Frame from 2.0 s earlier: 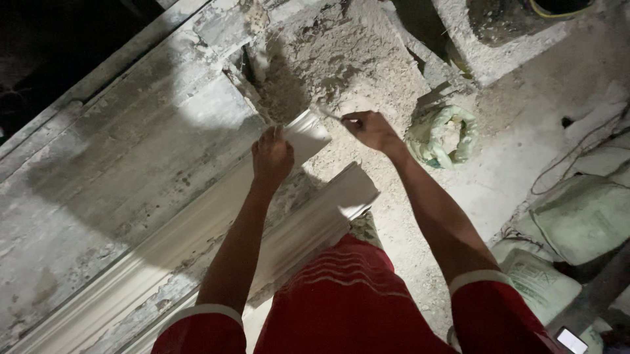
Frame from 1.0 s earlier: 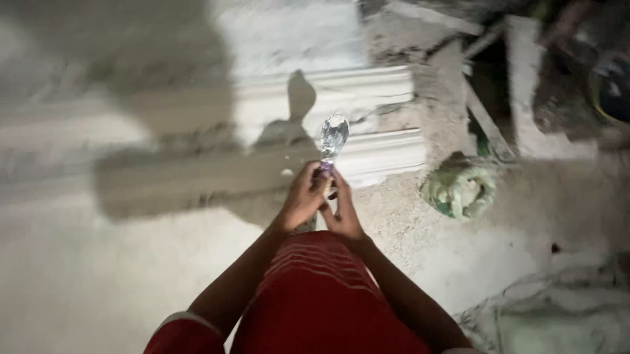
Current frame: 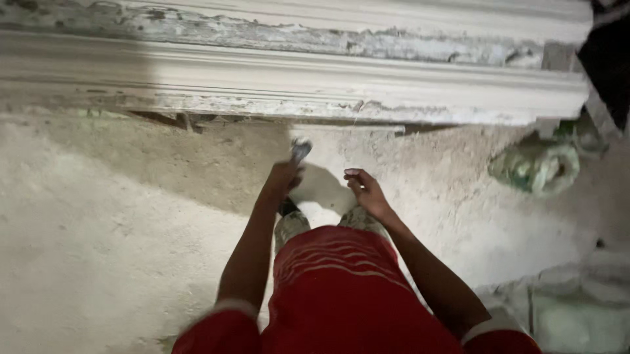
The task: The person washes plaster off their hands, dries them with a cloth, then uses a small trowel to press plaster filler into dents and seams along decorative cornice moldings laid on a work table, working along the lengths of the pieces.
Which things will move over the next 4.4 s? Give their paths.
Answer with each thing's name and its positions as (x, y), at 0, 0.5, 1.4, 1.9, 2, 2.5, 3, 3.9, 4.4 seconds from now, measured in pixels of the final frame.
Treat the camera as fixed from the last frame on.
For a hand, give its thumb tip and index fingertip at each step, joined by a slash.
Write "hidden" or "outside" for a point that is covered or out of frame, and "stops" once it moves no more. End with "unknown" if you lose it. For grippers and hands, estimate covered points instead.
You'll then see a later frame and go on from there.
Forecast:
small metal trowel with purple handle: (297, 159) (297, 153) (289, 164) (333, 153) (336, 151) (355, 107) (351, 105) (363, 107) (374, 109)
left hand: (303, 147)/(309, 159) (298, 149)/(306, 157) (297, 167)/(293, 166) (332, 161)/(328, 161) (333, 159)/(331, 150) (345, 122)/(354, 114) (340, 121)/(350, 113) (347, 124)/(359, 116) (363, 124)/(371, 119)
right hand: (347, 176)/(343, 167) (359, 175)/(356, 168) (392, 129)/(383, 132) (392, 148)/(387, 146) (382, 149)/(378, 147) (380, 141)/(392, 137) (369, 132)/(369, 128) (376, 139)/(375, 142) (383, 140)/(383, 143)

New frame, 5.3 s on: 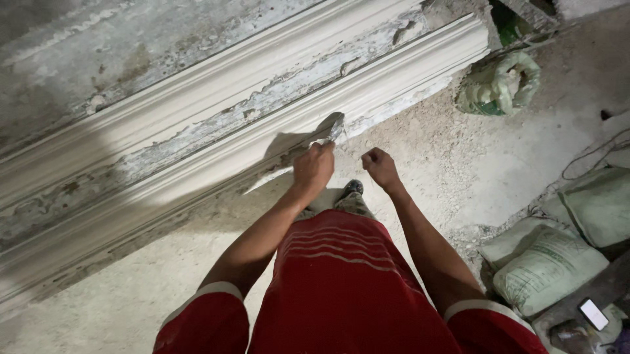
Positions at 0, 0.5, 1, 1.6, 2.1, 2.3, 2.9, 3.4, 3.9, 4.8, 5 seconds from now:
small metal trowel with purple handle: (331, 135) (355, 124) (341, 160) (307, 173) (317, 180) (339, 176) (342, 130) (348, 124) (346, 105) (416, 9) outside
left hand: (325, 150)/(333, 143) (353, 139)/(357, 132) (339, 163)/(352, 153) (312, 175)/(306, 172) (326, 175)/(328, 181) (338, 191)/(337, 187) (339, 143)/(337, 120) (340, 135)/(339, 119) (337, 122)/(333, 104) (409, 29)/(402, 13) (421, 12)/outside
right hand: (358, 150)/(359, 154) (371, 145)/(370, 148) (368, 152)/(367, 156) (361, 149)/(371, 139) (366, 147)/(368, 141) (368, 138)/(373, 132) (357, 113)/(361, 113) (357, 116)/(360, 116) (368, 144)/(376, 140) outside/(418, 7) (437, 3)/(430, 12)

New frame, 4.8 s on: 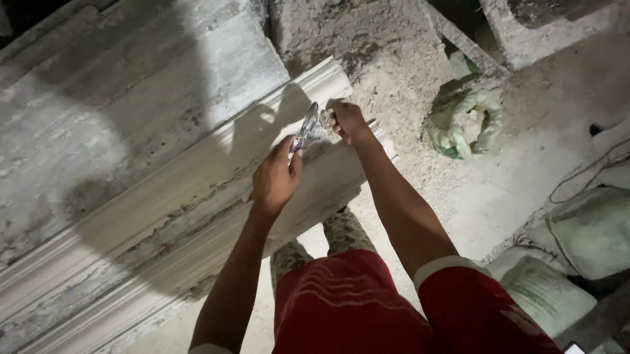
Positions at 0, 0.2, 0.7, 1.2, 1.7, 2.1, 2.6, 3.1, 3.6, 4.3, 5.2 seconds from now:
small metal trowel with purple handle: (304, 132) (314, 117) (342, 100) (314, 132) (171, 278) outside outside outside outside outside outside
left hand: (298, 154)/(291, 136) (309, 135)/(303, 119) (339, 113)/(345, 106) (307, 158)/(311, 145) (194, 290)/(173, 289) outside outside outside outside outside outside
right hand: (329, 98)/(325, 104) (343, 100)/(339, 106) (360, 82)/(356, 84) (377, 83)/(405, 66) (217, 192)/(217, 185) outside/(124, 351) outside outside outside outside outside

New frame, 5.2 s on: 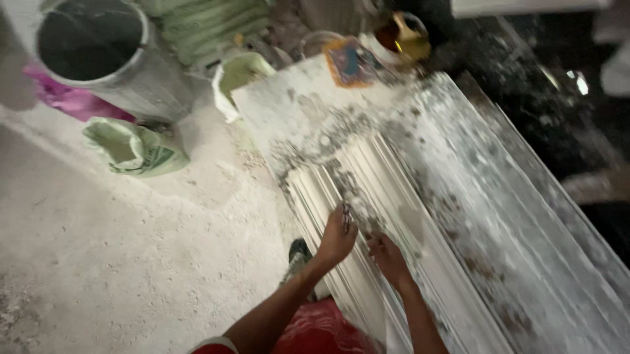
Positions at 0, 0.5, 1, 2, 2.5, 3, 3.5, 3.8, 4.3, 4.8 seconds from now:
small metal trowel with purple handle: (346, 211) (328, 183) (356, 183) (375, 195) (376, 195) (370, 182) (347, 157) (327, 163) (291, 117) (264, 77)
left hand: (353, 222)/(344, 202) (332, 200)/(324, 184) (364, 207)/(351, 183) (400, 226)/(391, 206) (403, 225)/(389, 211) (388, 211)/(374, 192) (353, 177)/(344, 157) (332, 176)/(324, 164) (300, 126)/(297, 118) (273, 61)/(279, 74)
right hand: (369, 238)/(366, 235) (354, 209)/(353, 219) (382, 221)/(377, 218) (371, 198)/(381, 210) (374, 197)/(383, 210) (363, 176)/(370, 188) (345, 145)/(352, 167) (359, 191)/(354, 200) (364, 229)/(361, 230) (324, 157)/(322, 161)

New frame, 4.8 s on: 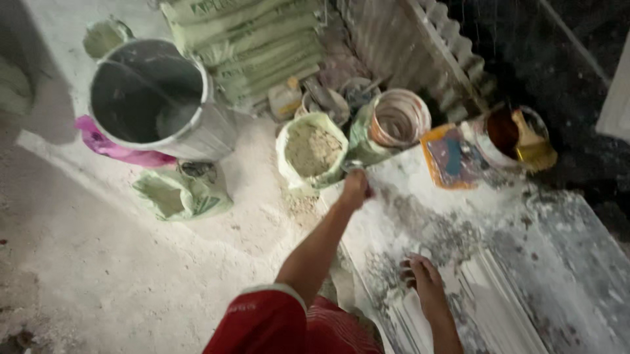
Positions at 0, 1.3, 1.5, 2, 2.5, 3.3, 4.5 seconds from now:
small metal trowel with purple handle: (354, 171) (332, 195) (357, 199) (425, 248) (459, 294) (455, 286) (468, 309)
left hand: (366, 155)/(371, 168) (336, 214)/(330, 196) (349, 214)/(349, 207) (411, 251)/(420, 241) (433, 284)/(454, 289) (433, 271)/(436, 276) (445, 293)/(451, 298)
right hand: (415, 259)/(407, 256) (412, 242)/(404, 239) (421, 248)/(413, 245) (446, 336)/(441, 327) outside outside outside

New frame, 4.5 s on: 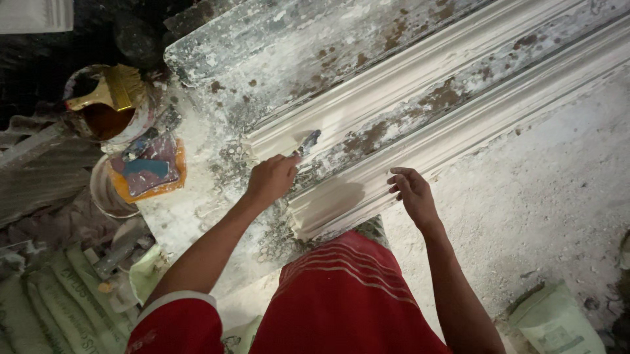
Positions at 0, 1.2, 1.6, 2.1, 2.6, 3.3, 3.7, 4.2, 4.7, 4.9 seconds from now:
small metal trowel with purple handle: (305, 146) (320, 134) (335, 124) (367, 106) (374, 101) (432, 66) (466, 47) (533, 17) outside outside
left hand: (290, 170)/(297, 160) (306, 153)/(311, 147) (321, 146)/(327, 140) (356, 129)/(361, 125) (365, 119)/(367, 115) (425, 80)/(425, 80) (454, 67)/(452, 67) (519, 40)/(517, 40) (591, 1)/(585, 1) outside
right hand: (400, 177)/(393, 172) (406, 181)/(399, 175) (397, 174)/(390, 169) (409, 176)/(402, 171) (444, 169)/(435, 164) (543, 141)/(530, 137) (551, 127)/(538, 123) (578, 80)/(562, 80) (621, 61)/(602, 62) outside

